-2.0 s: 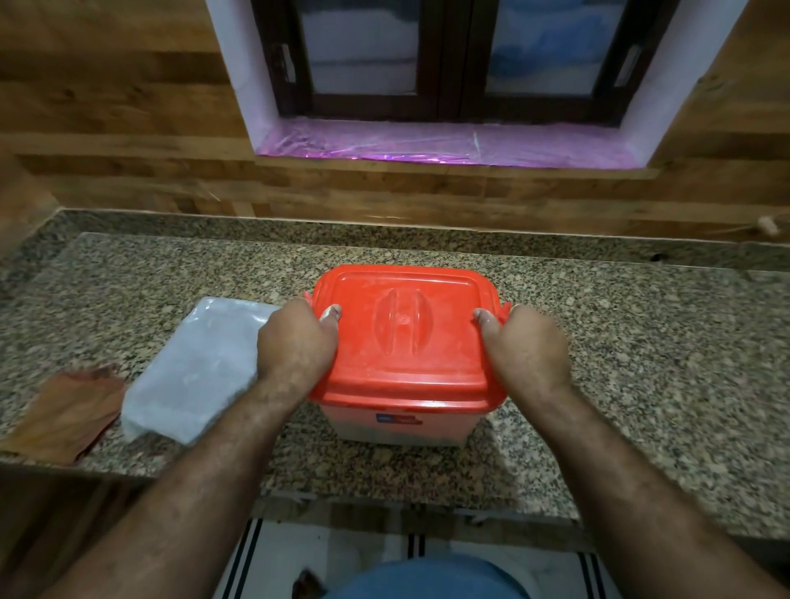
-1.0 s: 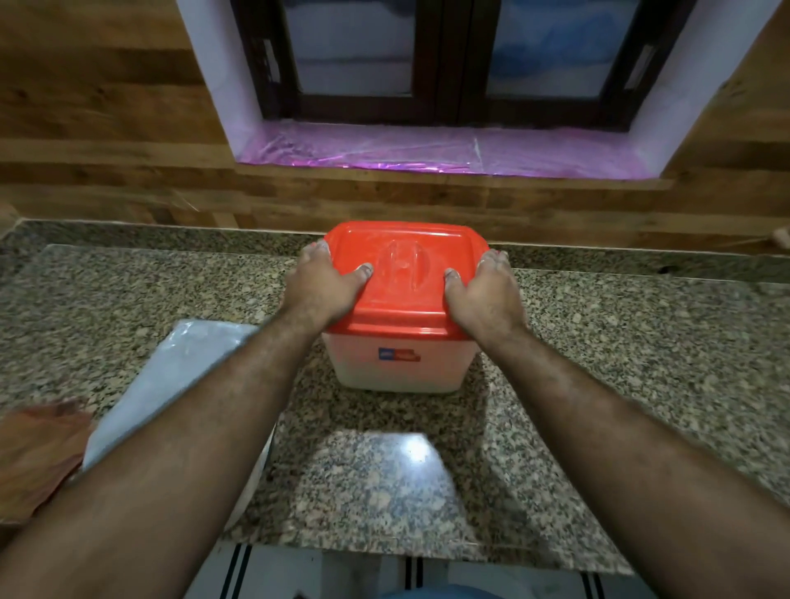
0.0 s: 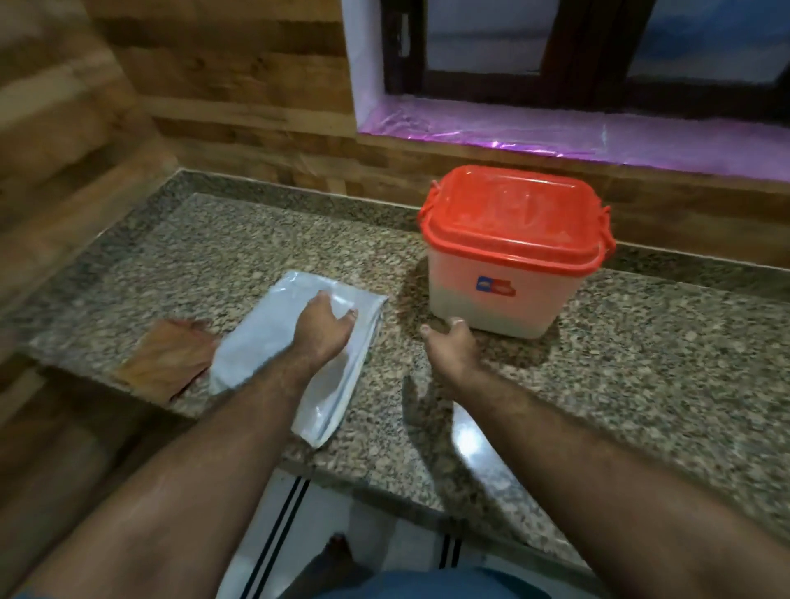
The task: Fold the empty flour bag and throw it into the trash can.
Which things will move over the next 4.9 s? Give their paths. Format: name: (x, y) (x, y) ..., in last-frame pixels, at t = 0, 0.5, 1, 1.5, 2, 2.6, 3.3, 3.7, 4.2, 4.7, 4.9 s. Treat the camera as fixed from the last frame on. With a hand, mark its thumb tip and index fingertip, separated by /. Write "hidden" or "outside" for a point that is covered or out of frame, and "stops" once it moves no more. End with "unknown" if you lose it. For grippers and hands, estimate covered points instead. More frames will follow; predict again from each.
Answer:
white flour bag: (296, 352) (285, 350) (284, 350) (287, 301) (287, 291) (302, 265) (275, 294) (269, 308) (254, 312) (210, 343) (153, 414)
left hand: (354, 310)/(324, 294) (251, 310)/(247, 324) (247, 336)/(264, 327) (233, 322)/(253, 300) (247, 318)/(258, 321) (238, 318)/(263, 309) (270, 304)/(280, 285) (252, 314)/(263, 301) (245, 297)/(252, 297) (158, 311)/(193, 314) (147, 425)/(144, 403)
right hand: (421, 326)/(440, 324) (334, 346)/(342, 354) (329, 361)/(331, 339) (331, 342)/(327, 324) (347, 287)/(325, 282) (320, 264)/(333, 265) (310, 303)/(310, 285) (316, 326)/(306, 294) (300, 264)/(283, 321) (266, 362)/(254, 345) (211, 412)/(196, 390)

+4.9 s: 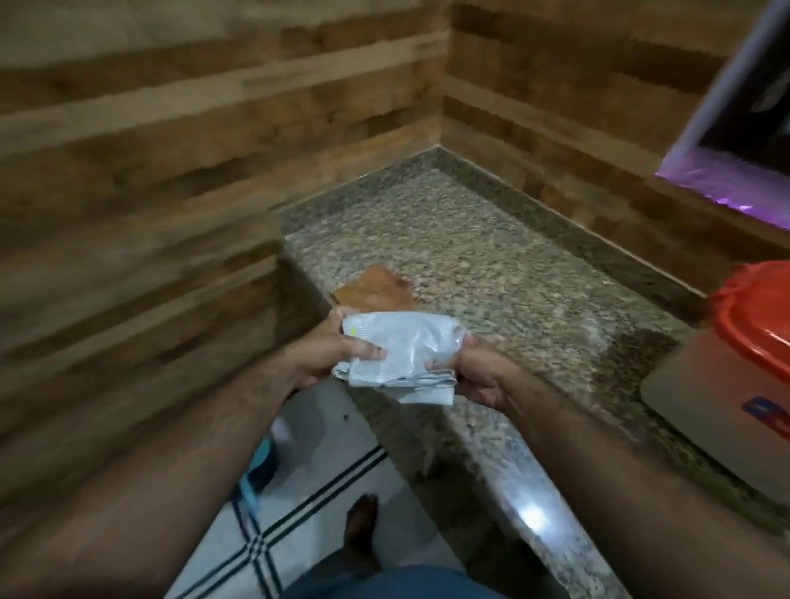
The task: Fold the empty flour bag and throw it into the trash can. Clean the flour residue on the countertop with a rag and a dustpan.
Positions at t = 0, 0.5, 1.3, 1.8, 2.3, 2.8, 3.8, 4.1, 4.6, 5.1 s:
white flour bag: (401, 354) (176, 459) (174, 513) (189, 489) (260, 466) (254, 460) (236, 443) stops
orange-brown rag: (375, 291) (375, 291) (375, 291) (375, 291) (375, 291) (375, 291) (375, 291) (385, 298) (546, 278) (590, 390)
light blue dustpan: (257, 462) (257, 462) (257, 462) (262, 411) (314, 411) (284, 400) (479, 328) (524, 360) (579, 404) (577, 496)
left hand: (384, 358)/(392, 340) (141, 491)/(113, 464) (161, 528)/(156, 533) (166, 508)/(151, 510) (231, 550)/(240, 565) unknown
right hand: (424, 374)/(415, 347) (211, 429)/(215, 436) (225, 504)/(247, 507) (241, 449)/(247, 451) (296, 450)/(305, 453) (269, 442)/(268, 439) (417, 381)/(414, 401) (473, 400)/(473, 415) (523, 427)/(514, 440) (495, 520)/(487, 529)

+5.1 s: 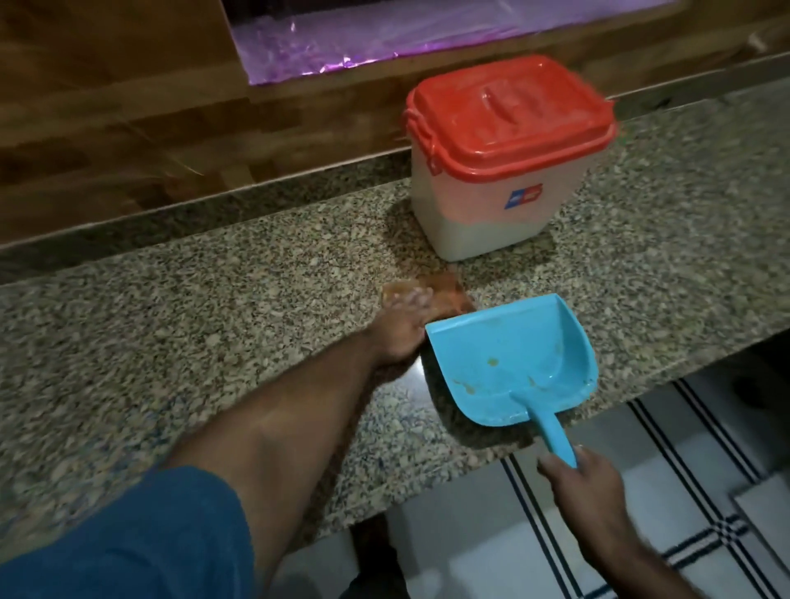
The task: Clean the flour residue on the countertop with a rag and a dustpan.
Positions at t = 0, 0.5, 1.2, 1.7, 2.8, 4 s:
orange-brown rag: (434, 298) (271, 440) (348, 392) (488, 427) (631, 383) (603, 236)
light blue dustpan: (513, 363) (556, 529) (541, 542) (530, 520) (642, 484) (765, 397)
left hand: (426, 323)/(440, 300) (247, 450)/(254, 409) (344, 405)/(347, 378) (455, 432)/(461, 396) (600, 387)/(607, 357) (622, 234)/(598, 241)
right hand: (543, 464)/(559, 482) outside outside outside (719, 588)/(717, 584) outside

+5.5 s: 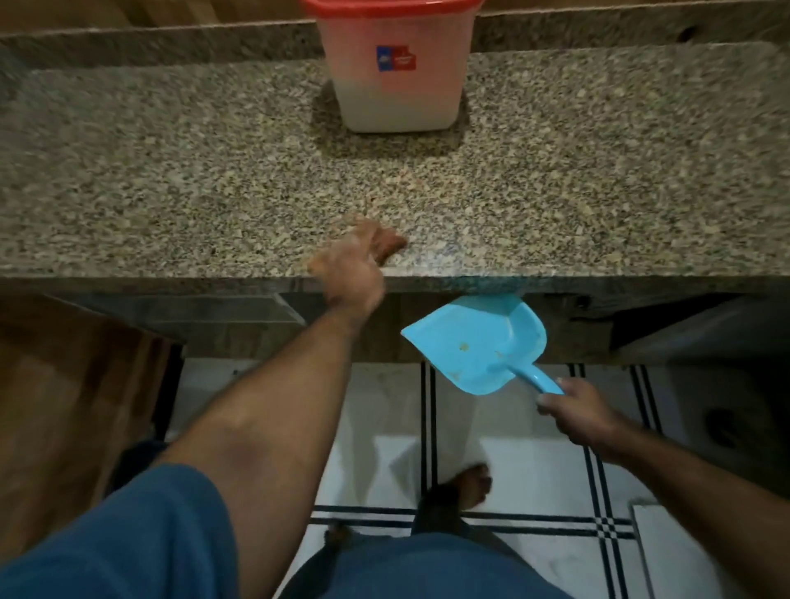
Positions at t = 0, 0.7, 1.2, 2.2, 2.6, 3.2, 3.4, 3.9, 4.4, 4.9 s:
orange-brown rag: (370, 245) (203, 288) (18, 475) (58, 597) outside outside (76, 578) (127, 562) (30, 540) outside
light blue dustpan: (479, 343) (347, 357) (151, 437) (130, 492) (132, 499) (135, 494) (146, 483) (172, 482) (194, 474) (194, 474)
left hand: (370, 253)/(381, 226) (181, 302)/(192, 297) outside/(19, 495) outside unknown
right hand: (539, 407)/(545, 406) (394, 427)/(400, 425) (201, 459)/(211, 454) (140, 487)/(124, 487) (140, 495)/(127, 494) (152, 499)/(164, 497) (179, 492)/(187, 490) (202, 508)/(218, 494) (63, 488)/(85, 508) outside

